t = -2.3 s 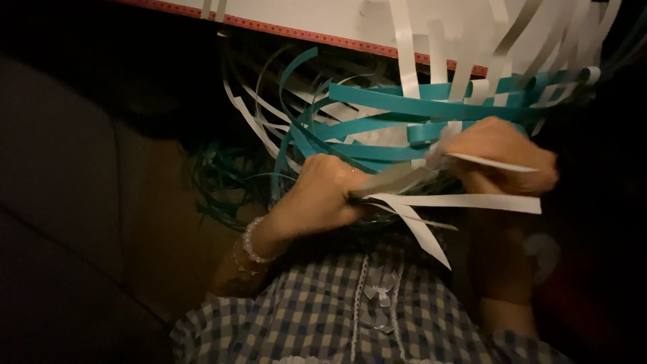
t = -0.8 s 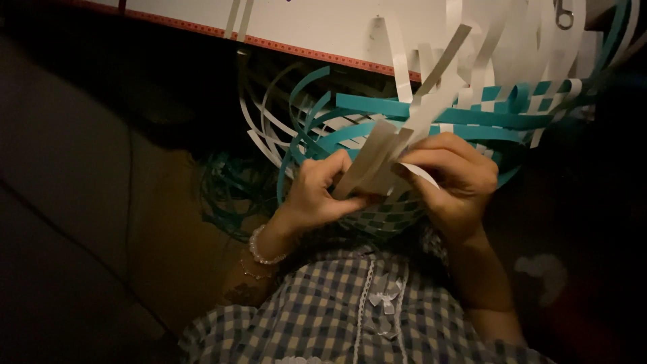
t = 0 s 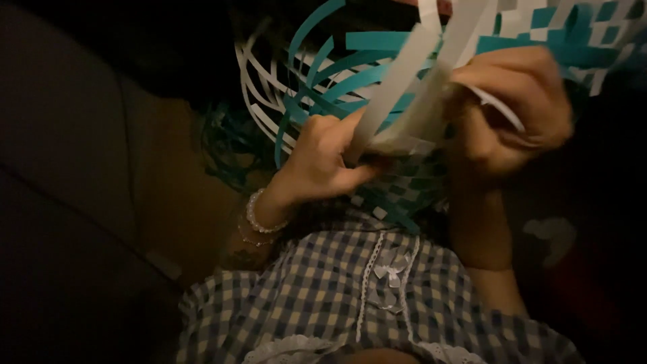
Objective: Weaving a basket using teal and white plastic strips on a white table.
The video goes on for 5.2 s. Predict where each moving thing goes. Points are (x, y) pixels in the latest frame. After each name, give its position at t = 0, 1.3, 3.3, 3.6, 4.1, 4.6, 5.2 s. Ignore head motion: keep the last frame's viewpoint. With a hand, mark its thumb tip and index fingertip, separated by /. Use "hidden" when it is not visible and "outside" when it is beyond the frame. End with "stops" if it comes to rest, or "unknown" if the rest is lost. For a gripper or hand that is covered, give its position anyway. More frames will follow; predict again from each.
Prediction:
teal and white woven basket: (430, 106) (462, 115) (455, 123) (457, 127) (453, 131) (448, 127) (439, 136)
left hand: (392, 163)/(391, 112) (389, 175)/(357, 168) (395, 173)/(380, 145) (394, 171)/(354, 170) (393, 165)/(349, 165) (388, 153)/(356, 149) (385, 170)/(372, 143)
right hand: (455, 79)/(454, 77) (436, 93)/(442, 101) (383, 136)/(417, 105) (389, 131)/(397, 130) (429, 84)/(438, 109) (376, 154)/(396, 161) (392, 102)/(402, 116)

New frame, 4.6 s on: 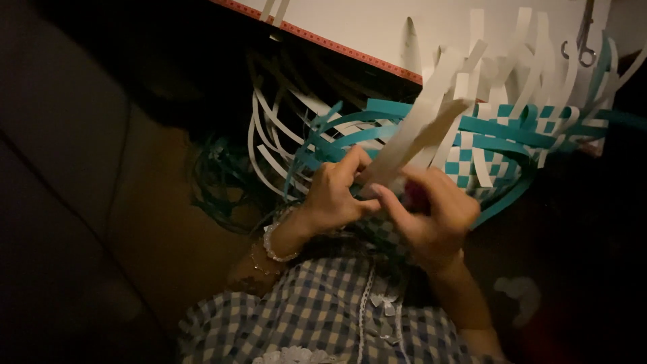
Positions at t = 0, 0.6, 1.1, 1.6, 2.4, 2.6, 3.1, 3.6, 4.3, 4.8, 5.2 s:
teal and white woven basket: (440, 167) (433, 173) (424, 181) (434, 180) (451, 166) (450, 167) (455, 163) (452, 172) (453, 175) (450, 180) (447, 179)
left hand: (390, 187)/(364, 182) (389, 199)/(379, 177) (369, 153)/(373, 158) (398, 195)/(378, 187) (404, 207)/(393, 163) (407, 191)/(378, 195) (394, 203)/(393, 199) (379, 182)/(377, 178) (393, 176)/(364, 189) (397, 182)/(374, 183) (400, 171)/(380, 159)
right hand: (383, 184)/(399, 190) (396, 146)/(403, 157) (403, 147)/(416, 158) (397, 151)/(410, 154) (411, 198)/(427, 184) (406, 204)/(411, 208) (416, 183)/(402, 172) (438, 174)/(428, 167) (424, 180)/(423, 168) (409, 188)/(417, 182) (435, 184)/(439, 184)

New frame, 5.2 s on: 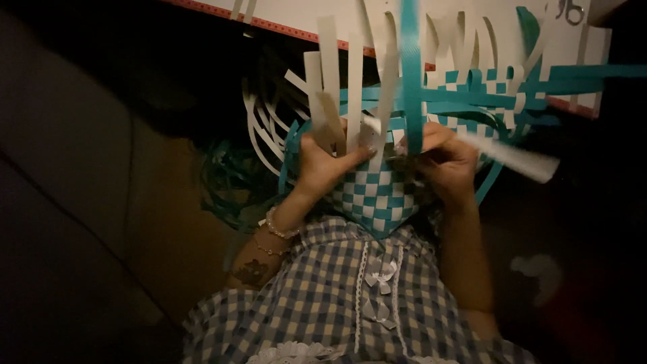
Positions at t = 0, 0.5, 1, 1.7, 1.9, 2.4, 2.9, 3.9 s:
teal and white woven basket: (417, 147) (408, 150) (411, 154) (404, 153) (402, 155) stops
left hand: (374, 146)/(355, 138) (365, 158)/(353, 160) (366, 169)/(357, 169) (355, 148)/(335, 160) (347, 146)/(338, 143) (334, 137)/(331, 134) (329, 149)/(319, 146) (297, 154)/(291, 142)
right hand: (406, 152)/(410, 152) (388, 149)/(393, 142) (387, 140)/(394, 134) (378, 146)/(383, 140) (379, 141)/(385, 137) (380, 141)/(385, 136) (380, 141)/(386, 140) (406, 137)/(402, 115)

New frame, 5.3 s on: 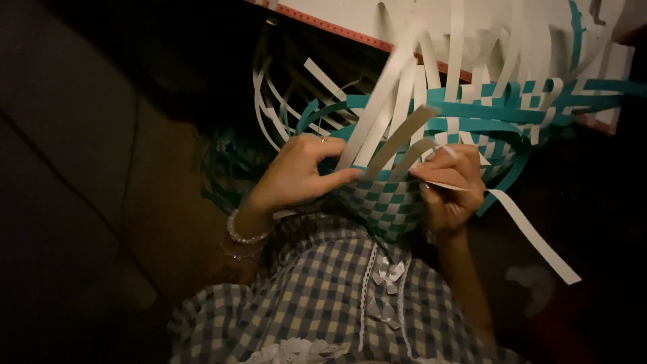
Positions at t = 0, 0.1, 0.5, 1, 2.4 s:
teal and white woven basket: (425, 150) (427, 149) (433, 149) (436, 150) (437, 155)
left hand: (367, 177)/(347, 171) (381, 184)/(363, 159) (399, 173)/(393, 131) (422, 177)/(402, 151) (409, 183)/(373, 176)
right hand: (417, 184)/(412, 170) (426, 183)/(411, 168) (434, 156)/(428, 153) (417, 156)/(417, 157) (381, 151)/(374, 131)

